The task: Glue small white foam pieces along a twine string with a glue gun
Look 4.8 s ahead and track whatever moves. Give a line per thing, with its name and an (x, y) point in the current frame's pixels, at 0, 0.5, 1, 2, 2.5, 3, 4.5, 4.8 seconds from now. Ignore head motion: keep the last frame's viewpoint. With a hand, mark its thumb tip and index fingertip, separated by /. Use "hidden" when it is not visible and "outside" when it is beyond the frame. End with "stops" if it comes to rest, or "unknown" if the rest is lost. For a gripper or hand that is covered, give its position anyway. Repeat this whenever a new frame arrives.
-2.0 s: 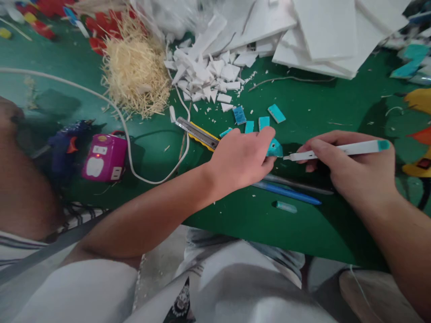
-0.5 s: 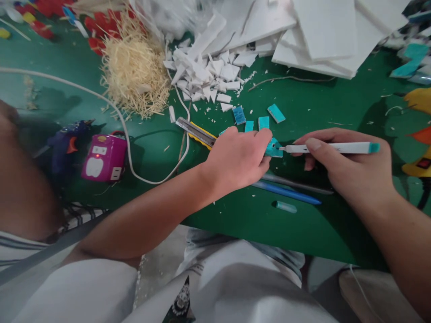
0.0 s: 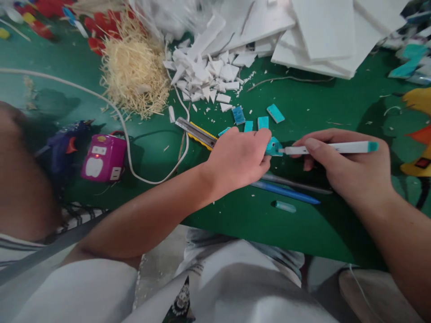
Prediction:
right hand: (296, 138)/(295, 150) (300, 138)/(296, 148) (293, 141)/(294, 152) (293, 137)/(293, 143) (294, 134)/(293, 144) (293, 136)/(291, 142) stops

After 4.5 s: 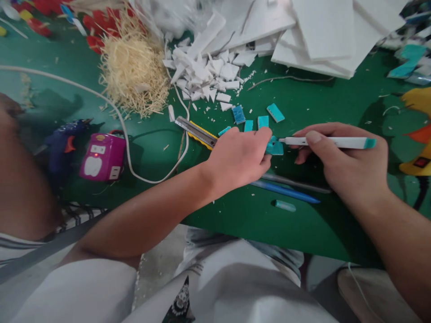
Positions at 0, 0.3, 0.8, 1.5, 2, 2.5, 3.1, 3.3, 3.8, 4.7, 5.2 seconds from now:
white marker with teal end: (329, 142) (326, 144) (324, 145) (321, 145) (324, 147) (324, 145) (320, 145) (324, 146) stops
right hand: (301, 132)/(295, 138) (298, 135)/(292, 140) (295, 136)/(291, 146) (291, 138)/(288, 143) (293, 138)/(289, 148) (294, 136)/(290, 145) (290, 137)/(287, 143) (291, 138)/(289, 146) (295, 135)/(291, 145) (291, 141)/(290, 152) (293, 136)/(289, 145)

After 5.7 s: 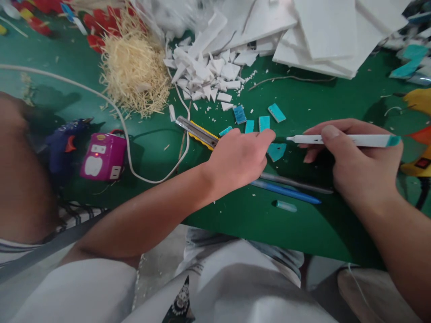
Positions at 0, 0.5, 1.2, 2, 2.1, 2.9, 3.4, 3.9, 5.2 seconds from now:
white marker with teal end: (344, 140) (345, 141) (337, 147) (343, 142) (343, 142) (338, 145) (337, 145) (335, 145) (342, 142)
left hand: (253, 150)/(261, 144) (263, 154)/(259, 144) (260, 153)/(260, 141) (264, 157)/(267, 142) (261, 157)/(265, 147) (265, 156)/(262, 147) (264, 156)/(262, 146) (265, 156)/(261, 145) (273, 157)/(262, 143)
right hand: (312, 126)/(304, 138) (313, 130)/(305, 139) (307, 135)/(300, 147) (314, 131)/(306, 142) (313, 132)/(305, 143) (305, 132)/(301, 147) (305, 134)/(299, 146) (303, 135)/(296, 146) (311, 130)/(306, 141)

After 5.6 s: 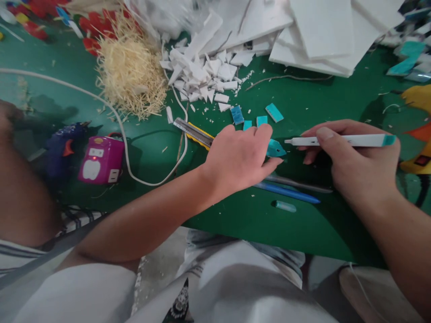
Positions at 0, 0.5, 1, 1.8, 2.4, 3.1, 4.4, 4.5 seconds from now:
white marker with teal end: (341, 141) (338, 142) (338, 144) (337, 142) (334, 142) (325, 141) (335, 144) (339, 147)
left hand: (271, 156)/(261, 142) (260, 153)/(258, 146) stops
right hand: (313, 131)/(305, 140) (308, 132)/(301, 142) (309, 136)/(301, 148) (305, 133)/(297, 145) (300, 133)/(296, 146) (299, 133)/(294, 140) (307, 137)/(299, 146) (306, 142)/(300, 151)

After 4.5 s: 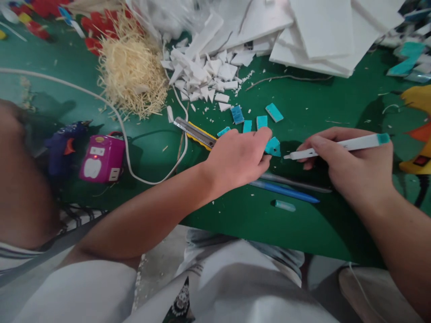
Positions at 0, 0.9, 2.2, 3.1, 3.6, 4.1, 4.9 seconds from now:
white marker with teal end: (337, 147) (335, 145) (336, 143) (334, 143) (333, 142) (328, 141) (327, 141)
right hand: (305, 142)/(299, 151) (305, 139)/(300, 149) (306, 135)/(299, 144) (302, 133)/(296, 145) (305, 134)/(299, 145) (302, 132)/(295, 141) (296, 133)/(292, 140)

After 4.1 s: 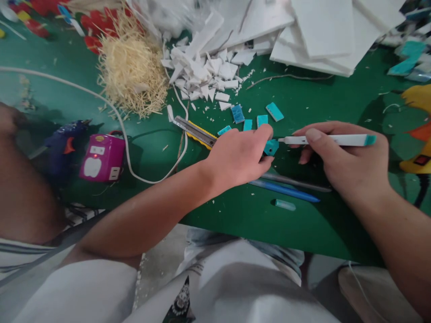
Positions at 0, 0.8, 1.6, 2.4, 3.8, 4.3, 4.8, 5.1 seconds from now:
white marker with teal end: (329, 140) (327, 140) (333, 141) (365, 138) (384, 136) (384, 142) (369, 148) (384, 158)
translucent teal marker cap: (285, 205) (285, 205) (285, 205) hidden (282, 148) (285, 147) (289, 151) (297, 164)
left hand: (261, 154)/(260, 142) (261, 154)/(261, 141) (260, 155)/(259, 142) (288, 199)/(275, 206) (275, 150)/(282, 148) (278, 149)/(285, 150) (297, 155)/(291, 152) (309, 171)/(304, 170)
right hand: (303, 131)/(296, 141) (296, 132)/(292, 139) (305, 132)/(297, 143) (329, 123)/(321, 138) (345, 117)/(343, 137) (362, 133)/(337, 141) (344, 154)/(328, 145) (357, 172)/(341, 154)

